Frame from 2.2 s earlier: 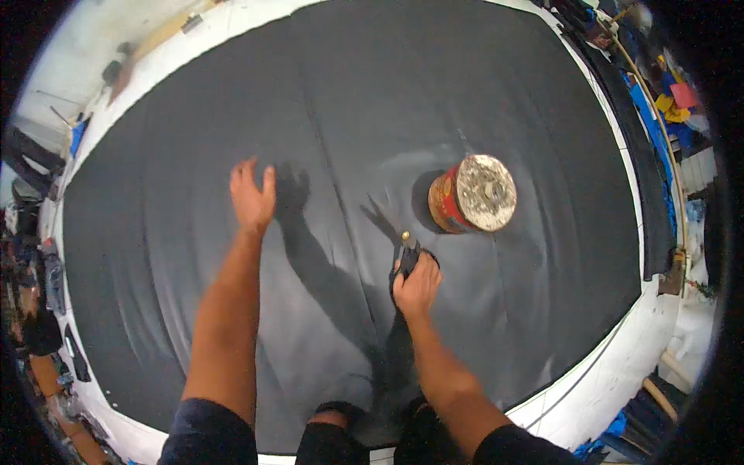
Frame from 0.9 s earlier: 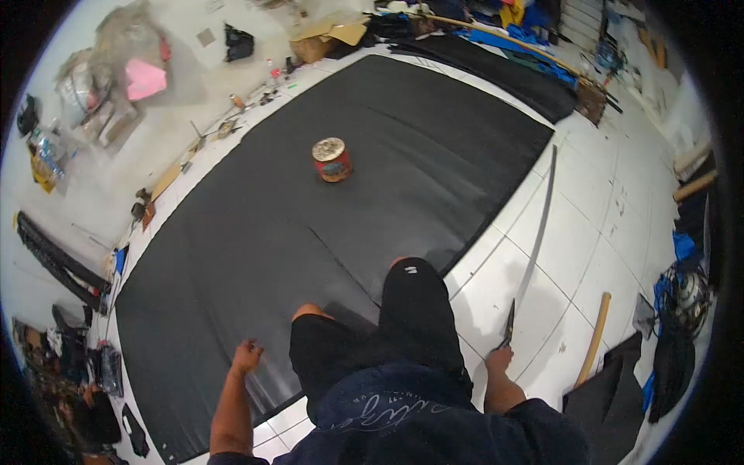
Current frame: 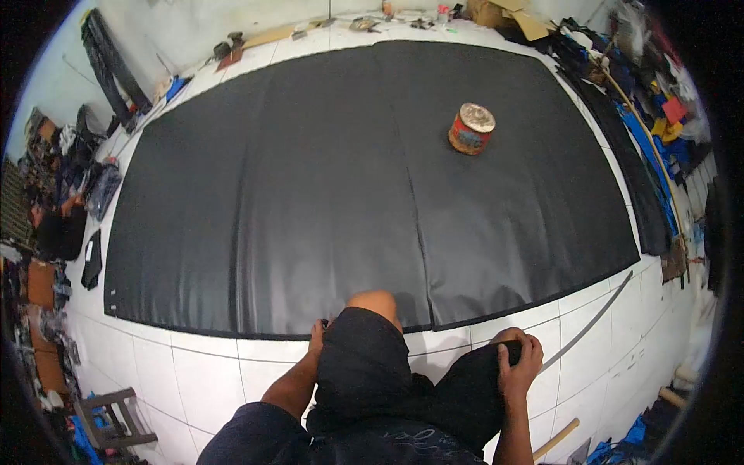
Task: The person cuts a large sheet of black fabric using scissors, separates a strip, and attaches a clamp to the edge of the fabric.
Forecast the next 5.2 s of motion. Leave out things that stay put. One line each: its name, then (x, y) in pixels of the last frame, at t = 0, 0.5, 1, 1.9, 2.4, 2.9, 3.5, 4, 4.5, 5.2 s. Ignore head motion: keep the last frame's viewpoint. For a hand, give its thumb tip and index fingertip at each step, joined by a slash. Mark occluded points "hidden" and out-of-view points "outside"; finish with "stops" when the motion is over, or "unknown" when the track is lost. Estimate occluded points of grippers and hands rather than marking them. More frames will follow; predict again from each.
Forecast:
black-handled scissors: (506, 394) (512, 395) (521, 395) (521, 395) hidden hidden hidden hidden hidden hidden
left hand: (335, 335)/(329, 317) (342, 343)/(336, 319) (374, 289)/(360, 279) (205, 332)/(201, 337) (266, 5)/(262, 20) (323, 1)/(310, 18) outside outside outside outside/(397, 4)
right hand: (506, 349)/(523, 335) (481, 349)/(498, 331) (472, 408)/(490, 393) (644, 310)/(638, 328) (592, 181)/(598, 211) (558, 63)/(564, 82) outside/(509, 4) outside outside outside

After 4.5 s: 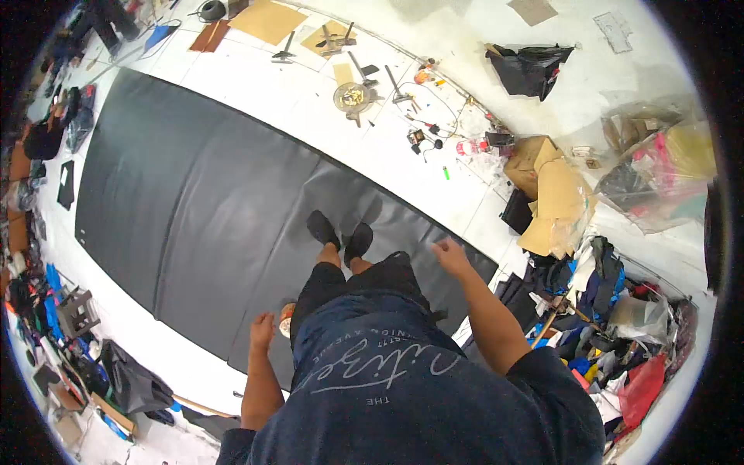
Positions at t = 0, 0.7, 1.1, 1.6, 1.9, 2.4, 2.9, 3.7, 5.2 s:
wide metal clamp: (353, 117) (353, 117) (353, 117) (353, 117) (353, 117) (353, 117) (353, 117) (356, 119) (340, 147)
large black fabric sheet: (250, 221) (250, 221) (250, 221) (250, 221) (250, 221) (289, 236) (292, 222) (299, 216) (299, 216)
left hand: (271, 315)/(273, 315) (313, 222)/(309, 223) (334, 171)/(333, 157) (336, 174)/(329, 163) (347, 209)/(337, 205) (382, 238)/(377, 239) (389, 218)/(388, 219) (388, 217)/(385, 220) (360, 183)/(352, 170)
right hand: (434, 246)/(440, 246) (388, 201)/(396, 204) (362, 148)/(365, 140) (357, 146)/(358, 136) (352, 153)/(355, 146) (322, 166)/(332, 158) (317, 157)/(328, 163) (349, 132)/(352, 120) (344, 142)/(347, 143)

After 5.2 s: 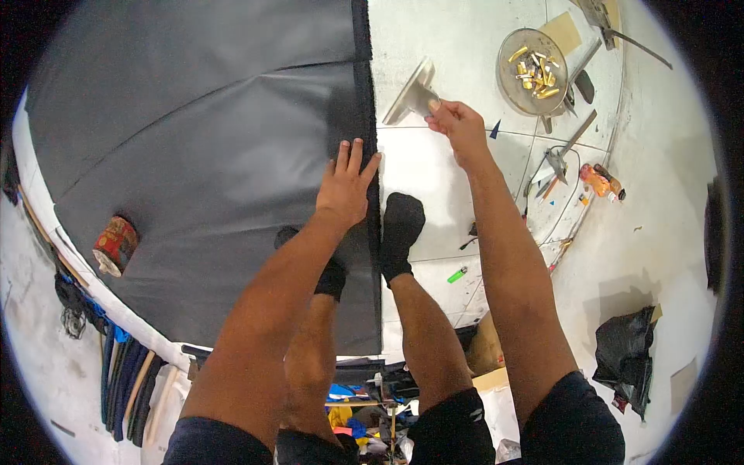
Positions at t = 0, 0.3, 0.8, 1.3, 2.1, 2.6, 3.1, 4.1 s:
wide metal clamp: (413, 95) (372, 100) (369, 130) (369, 125) (369, 125) (369, 125) (369, 125) hidden
wide metal clamp: (556, 164) (556, 164) (556, 164) (556, 164) (556, 164) (554, 169) (551, 175) (114, 323)
left hand: (359, 193)/(377, 155) (358, 195)/(375, 156) (365, 213)/(374, 185) (328, 266)/(323, 241) (281, 385)/(279, 383) (337, 253)/(333, 248) (295, 392)/(296, 387) (177, 388)/(184, 383)
right hand: (433, 103)/(432, 105) (395, 100)/(398, 101) (387, 127)/(391, 126) (427, 104)/(442, 102) (520, 179)/(525, 178) (545, 116)/(551, 121) (533, 197)/(548, 179) (91, 332)/(97, 325)

